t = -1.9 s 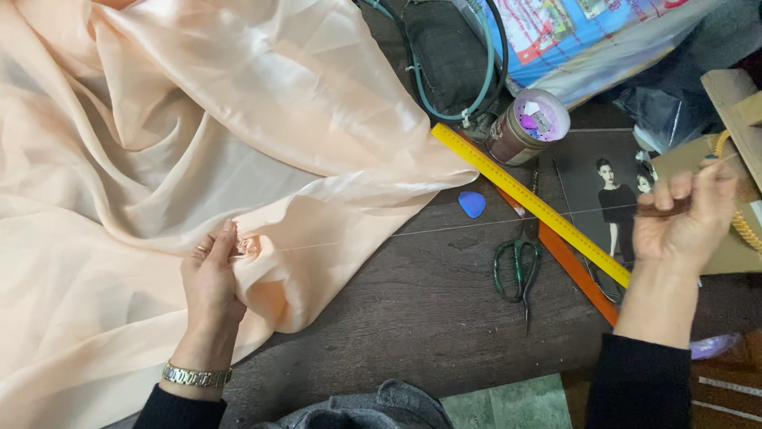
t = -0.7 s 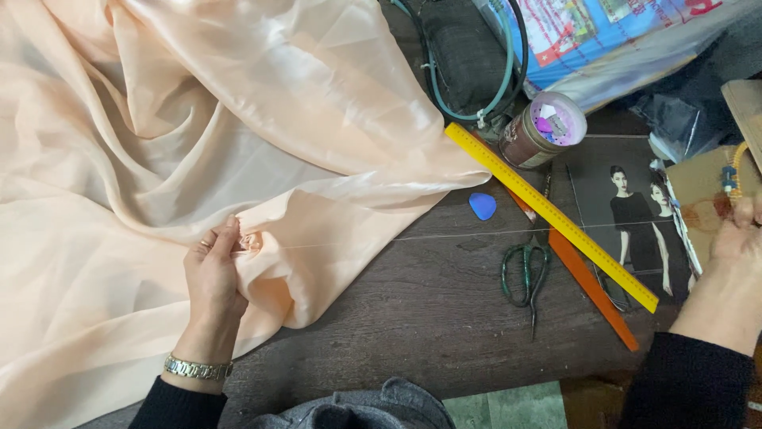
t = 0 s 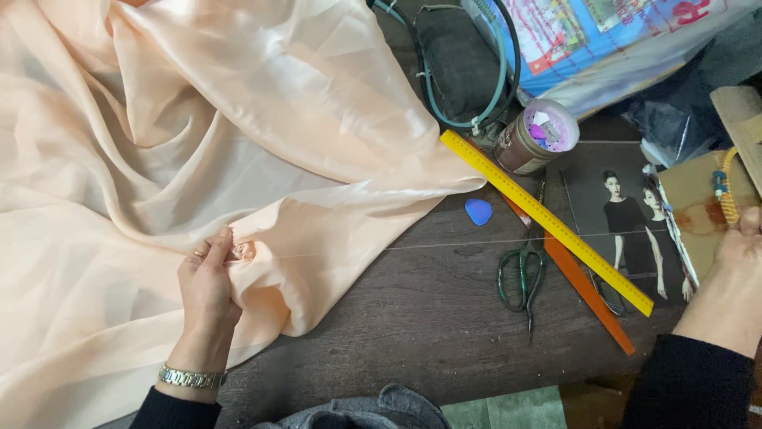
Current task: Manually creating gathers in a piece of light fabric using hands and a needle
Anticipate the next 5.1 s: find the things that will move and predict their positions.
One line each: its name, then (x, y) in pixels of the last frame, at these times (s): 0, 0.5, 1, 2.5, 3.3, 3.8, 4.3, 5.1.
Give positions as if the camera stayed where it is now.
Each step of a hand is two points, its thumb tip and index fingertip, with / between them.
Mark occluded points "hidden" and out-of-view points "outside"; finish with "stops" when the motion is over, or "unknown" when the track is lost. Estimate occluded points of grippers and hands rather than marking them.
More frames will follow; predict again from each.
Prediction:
peach satin fabric: (193, 170) (196, 163) (189, 174) (175, 210) (177, 213) (185, 208) (190, 209) (199, 208)
sewing needle with thread: (757, 209) outside (539, 175) (349, 257) (376, 242) (389, 240) (404, 233) (467, 217)
left hand: (227, 229)/(231, 247) (231, 232)/(231, 251) (271, 230)/(265, 248) (341, 280)/(341, 280) (361, 266)/(352, 229) (383, 258)/(382, 251) (358, 266)/(362, 268) (319, 267)/(323, 271)

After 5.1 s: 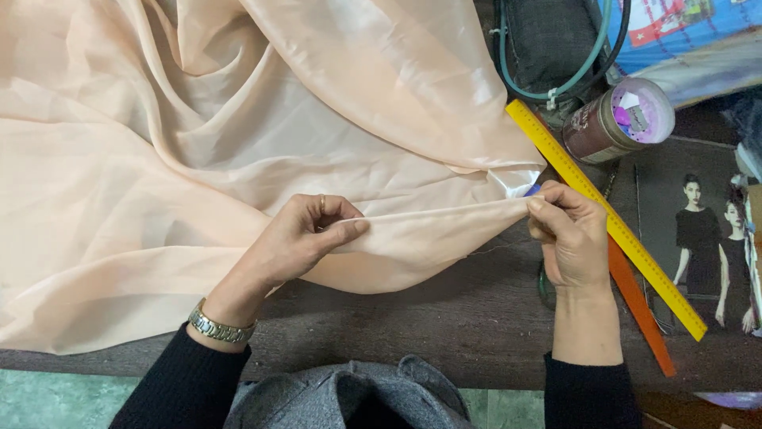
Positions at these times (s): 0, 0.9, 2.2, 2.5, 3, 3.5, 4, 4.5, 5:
sewing needle with thread: (532, 200) (500, 210) (493, 211) (429, 222) (416, 220) (401, 235) (466, 232) stops
left hand: (363, 228)/(366, 233) (361, 228)/(359, 233) (362, 237)/(363, 238) (364, 238)/(367, 239) (365, 244)/(370, 244) (367, 242)/(370, 239) (366, 248)/(365, 224) (369, 238)/(368, 225) (369, 238)/(368, 229)
right hand: (528, 202)/(532, 205) (494, 210)/(497, 206) (499, 202)/(501, 156) (434, 225)/(417, 219) (418, 222)/(414, 217) (401, 246)/(398, 250) (466, 237)/(468, 237) stops

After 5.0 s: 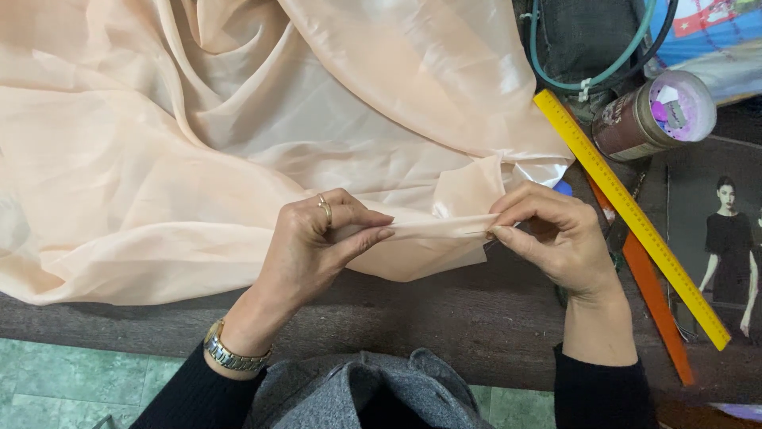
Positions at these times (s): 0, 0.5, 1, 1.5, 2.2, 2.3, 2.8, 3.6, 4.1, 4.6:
sewing needle with thread: (492, 226) (483, 225) (475, 225) (467, 222) (465, 223) (464, 223) (448, 229) (431, 240) (443, 219) (424, 226)
left hand: (389, 229)/(389, 220) (375, 231)/(373, 235) (376, 235)/(391, 215) (412, 244)/(406, 228) (415, 250)/(414, 246) (414, 248)/(416, 243) (413, 255)/(418, 249) (413, 252)/(419, 250) (398, 238)/(396, 234) (412, 241)/(415, 237)
right hand: (493, 230)/(495, 230) (481, 230)/(484, 230) (473, 229)/(478, 235) (467, 223)/(471, 232) (464, 227)/(468, 233) (462, 227)/(466, 236) (453, 232)/(451, 239) (436, 248)/(443, 244) (444, 221)/(453, 223) (430, 228)/(438, 228)

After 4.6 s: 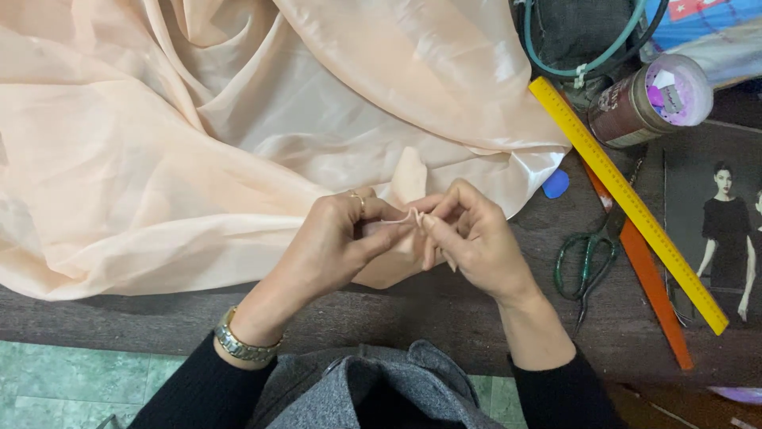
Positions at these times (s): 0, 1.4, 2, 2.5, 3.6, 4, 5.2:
sewing needle with thread: (418, 217) (497, 192) (498, 192) (497, 193) (453, 201) (438, 202) (442, 206)
left hand: (407, 233)/(409, 229) (394, 228)/(389, 202) (394, 221)/(391, 211) (392, 220)/(390, 214) (409, 226)/(409, 220) (409, 221)/(407, 220) (397, 224)/(394, 226)
right hand: (424, 220)/(433, 219) (499, 195)/(508, 193) (498, 195)/(508, 193) (498, 195)/(507, 196) (453, 203)/(467, 205) (445, 205)/(451, 211) (443, 208)/(455, 207)

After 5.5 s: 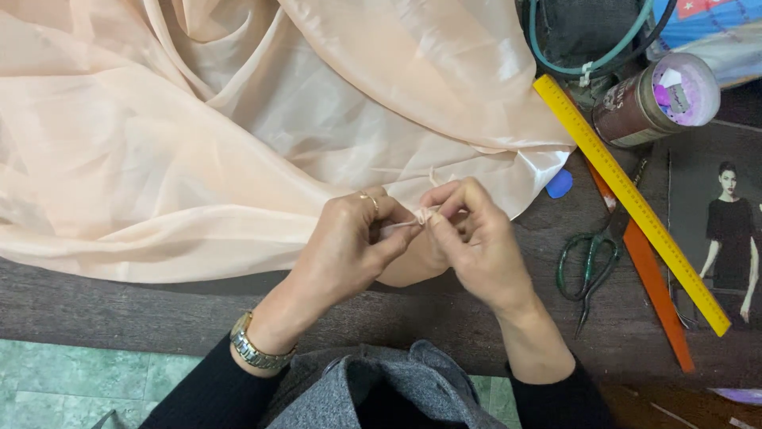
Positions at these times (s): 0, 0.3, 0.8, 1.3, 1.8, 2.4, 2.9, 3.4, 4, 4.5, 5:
sewing needle with thread: (427, 214) (434, 212) (433, 217) (473, 204) (481, 209) (493, 214) (498, 218) (499, 232) (501, 230) (502, 229) (510, 225)
left hand: (410, 231)/(412, 229) (410, 231)/(408, 234) (407, 231)/(404, 231) (394, 228)/(386, 200) (394, 233)/(385, 205) (374, 228)/(375, 219) (391, 226)/(395, 201) (387, 231)/(380, 217) (403, 245)/(412, 210) (366, 225)/(368, 220) (398, 248)/(404, 211)
right hand: (431, 216)/(441, 219) (440, 214)/(451, 211) (436, 219)/(447, 215) (472, 204)/(486, 202) (481, 209)/(496, 207) (491, 216)/(505, 214) (502, 224)/(513, 219) (502, 238)/(513, 236) (506, 237)/(518, 234) (511, 236)/(517, 231) (515, 233)/(526, 228)

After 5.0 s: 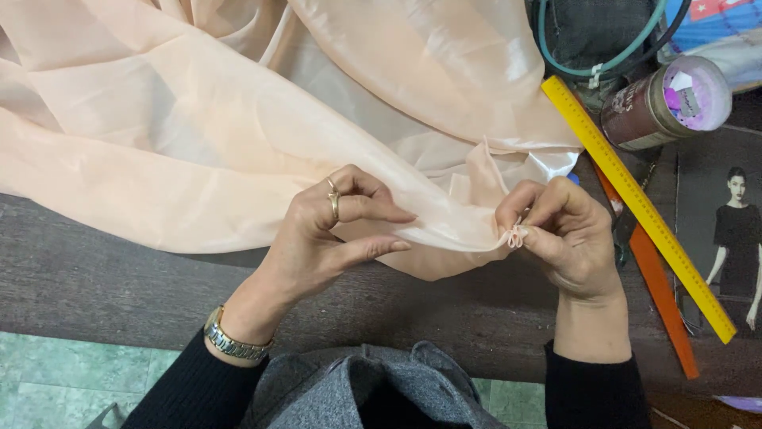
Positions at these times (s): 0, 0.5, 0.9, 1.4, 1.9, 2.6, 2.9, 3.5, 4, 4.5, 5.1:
peach satin fabric: (287, 120) (288, 120) (288, 121) (287, 122) (285, 121) (271, 117) (252, 106) (230, 101) (244, 106) (253, 109) (264, 113)
sewing needle with thread: (518, 228) (517, 224) (517, 225) (494, 212) (476, 208) (452, 185) (433, 170) (407, 170) (421, 175) (421, 183) (386, 195)
left hand: (405, 248)/(411, 212) (408, 243)/(413, 221) (408, 240)/(413, 223) (388, 231)/(384, 233) (385, 219)/(403, 206) (402, 200)/(395, 212) (386, 189)/(377, 199) (380, 195)/(394, 181) (380, 196)/(367, 206) (383, 209)/(389, 207) (390, 206)/(388, 207)
right hand: (523, 236)/(535, 231) (526, 231)/(536, 226) (525, 232)/(536, 225) (495, 212)/(509, 213) (477, 209)/(493, 210) (453, 184)/(472, 192) (435, 167)/(455, 180) (412, 167)/(435, 178) (423, 171)/(443, 178) (422, 180)/(435, 178) (398, 206)/(384, 194)

